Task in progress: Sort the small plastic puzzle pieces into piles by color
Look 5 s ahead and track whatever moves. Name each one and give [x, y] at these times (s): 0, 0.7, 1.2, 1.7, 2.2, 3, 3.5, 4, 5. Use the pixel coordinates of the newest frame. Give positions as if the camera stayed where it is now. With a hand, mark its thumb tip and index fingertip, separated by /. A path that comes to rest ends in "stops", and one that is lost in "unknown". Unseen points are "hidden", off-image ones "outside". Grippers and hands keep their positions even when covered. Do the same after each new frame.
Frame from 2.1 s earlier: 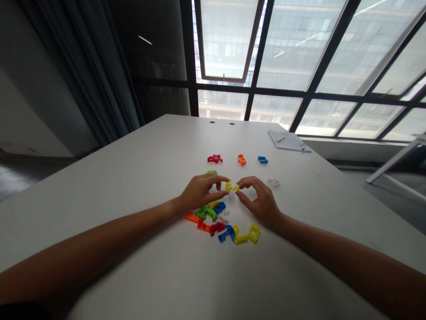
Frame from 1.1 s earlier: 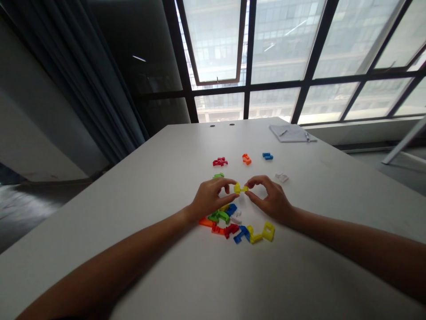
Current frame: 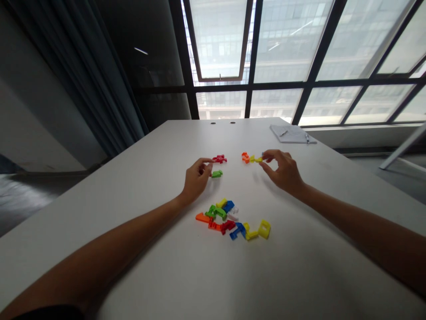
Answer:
yellow notched puzzle piece: [255, 160] [247, 175] stops
yellow square puzzle piece: [264, 229] [264, 229] [257, 213] [240, 185] [239, 185] [249, 170] [249, 179] stops
yellow oblong puzzle piece: [222, 203] [222, 203] [222, 203] [222, 203] [222, 203] [222, 203] [222, 203] [222, 203] [229, 187]
left hand: [213, 165]/[215, 164] [222, 176]/[224, 176] [226, 181]/[228, 180] [235, 191]/[234, 181] [236, 193]/[234, 185] [232, 183]/[230, 173] [229, 182]/[231, 177] [224, 175]/[226, 172] [223, 175]/[226, 172]
right hand: [261, 163]/[263, 157] [255, 178]/[250, 175] [260, 217]/[256, 211] [241, 192]/[239, 183] [244, 192]/[243, 179] [253, 176]/[255, 167] [255, 183]/[251, 178] [230, 199]/[220, 198] [229, 189]/[228, 180]

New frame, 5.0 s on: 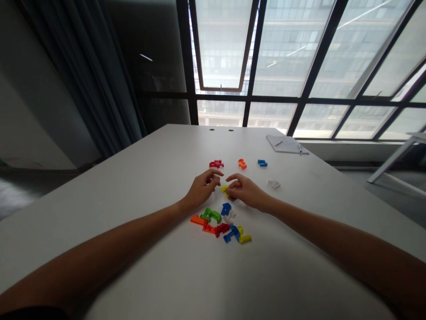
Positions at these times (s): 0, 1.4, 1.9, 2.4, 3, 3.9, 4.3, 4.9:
yellow oblong puzzle piece: [226, 190] [242, 179] [250, 182] stops
blue square puzzle piece: [226, 209] [226, 209] [226, 209] [226, 209] [233, 192] [237, 191] stops
left hand: [220, 179]/[223, 176] [230, 189]/[232, 179] [228, 187]/[231, 185] [228, 200]/[233, 199] [232, 193]/[234, 188] [234, 196]/[229, 188] [233, 196]/[229, 185] [233, 193]/[228, 183]
right hand: [225, 192]/[225, 185] [245, 185]/[247, 177] [252, 184]/[253, 180] [237, 212]/[233, 209] [233, 202]/[236, 191] [238, 197]/[241, 183] [241, 195]/[240, 185] [243, 192]/[241, 185]

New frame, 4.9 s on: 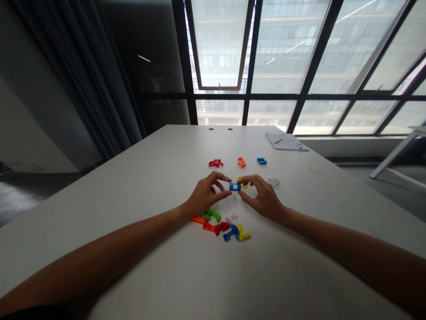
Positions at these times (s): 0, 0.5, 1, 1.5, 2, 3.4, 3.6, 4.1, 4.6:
blue square puzzle piece: [235, 187] [276, 158] [266, 161] stops
white puzzle piece: [232, 218] [232, 218] [232, 218] [232, 216] [233, 196] [234, 190] [234, 191] [235, 192] [251, 175]
left hand: [232, 192]/[227, 182] [225, 189]/[225, 189] [226, 191]/[226, 191] [226, 189]/[225, 189] [229, 200]/[230, 191] [230, 196]/[232, 185] [230, 195]/[233, 185] [231, 197]/[232, 186] [230, 193]/[233, 183]
right hand: [242, 190]/[240, 183] [277, 160]/[279, 157] [275, 161]/[273, 153] [241, 216]/[232, 213] [241, 199]/[239, 193] [240, 192]/[239, 188] [239, 195]/[239, 191] [241, 196]/[241, 189] [257, 178]/[258, 175]

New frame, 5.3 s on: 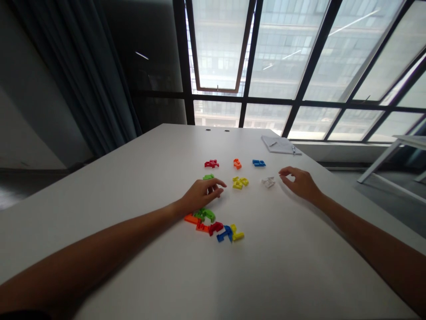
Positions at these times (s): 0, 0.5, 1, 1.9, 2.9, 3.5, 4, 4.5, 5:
yellow L-shaped puzzle piece: [237, 235] [238, 235] [234, 198] [231, 196] [231, 196] [245, 188] stops
blue T-shaped puzzle piece: [226, 234] [226, 234] [226, 234] [226, 234] [226, 234] [226, 234] [215, 239] [230, 215] [233, 195]
left hand: [222, 191]/[225, 188] [223, 188]/[225, 188] [227, 199]/[230, 188] [232, 204]/[228, 191] [229, 203]/[227, 191] [224, 192]/[226, 191] [225, 188]/[226, 188] [227, 192]/[228, 194] [229, 201]/[229, 196]
right hand: [280, 177]/[278, 176] [240, 247]/[233, 234] [236, 196]/[238, 193] [231, 205]/[235, 198] [240, 199]/[239, 196] [253, 190]/[248, 188] [220, 239]/[218, 225] [233, 211]/[232, 207] [237, 201]/[241, 198]

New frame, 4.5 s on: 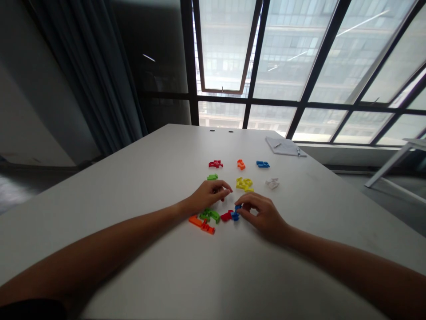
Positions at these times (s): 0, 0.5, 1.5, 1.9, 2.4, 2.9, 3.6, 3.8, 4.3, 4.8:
blue T-shaped puzzle piece: [236, 212] [238, 194] [236, 196] [239, 190] [276, 164] [275, 164] stops
red square puzzle piece: [227, 216] [227, 216] [227, 216] [227, 216] [227, 216] [227, 216] [229, 196] stops
left hand: [231, 191]/[232, 194] [234, 200]/[233, 195] [233, 204]/[234, 191] [232, 199]/[234, 184] [228, 188]/[229, 189] [229, 185]/[229, 188] [226, 203]/[228, 193] stops
right hand: [237, 211]/[236, 207] [241, 200]/[245, 198] [241, 201]/[241, 198] [244, 194]/[246, 189] [277, 166]/[279, 165] [266, 168]/[261, 168] [232, 202]/[232, 195] stops

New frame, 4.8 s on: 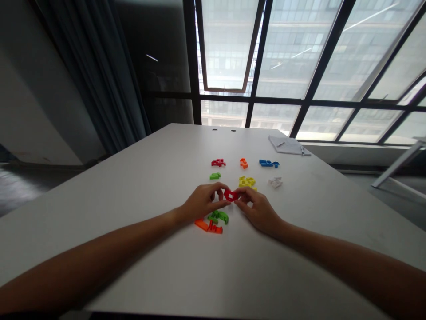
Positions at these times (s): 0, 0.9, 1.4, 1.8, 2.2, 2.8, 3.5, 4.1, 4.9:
red square puzzle piece: [231, 196] [231, 197] [206, 163] [203, 160] [213, 161] stops
green square puzzle piece: [222, 216] [222, 216] [222, 216] [222, 216] [222, 216] [228, 204] [229, 204] [230, 201] [226, 191]
left hand: [231, 203]/[229, 193] [230, 203]/[229, 194] [208, 168]/[205, 162] [206, 163]/[202, 161] [205, 165]/[207, 159] [225, 201]/[227, 200] [226, 209]/[227, 201] [227, 208]/[225, 200] [221, 193]/[218, 190]
right hand: [236, 201]/[234, 195] [237, 201]/[234, 195] [237, 204]/[233, 195] [236, 208]/[230, 199] [234, 207]/[230, 202] [230, 214]/[229, 206] [232, 213]/[229, 199] [235, 207]/[233, 193] [236, 205]/[235, 189]

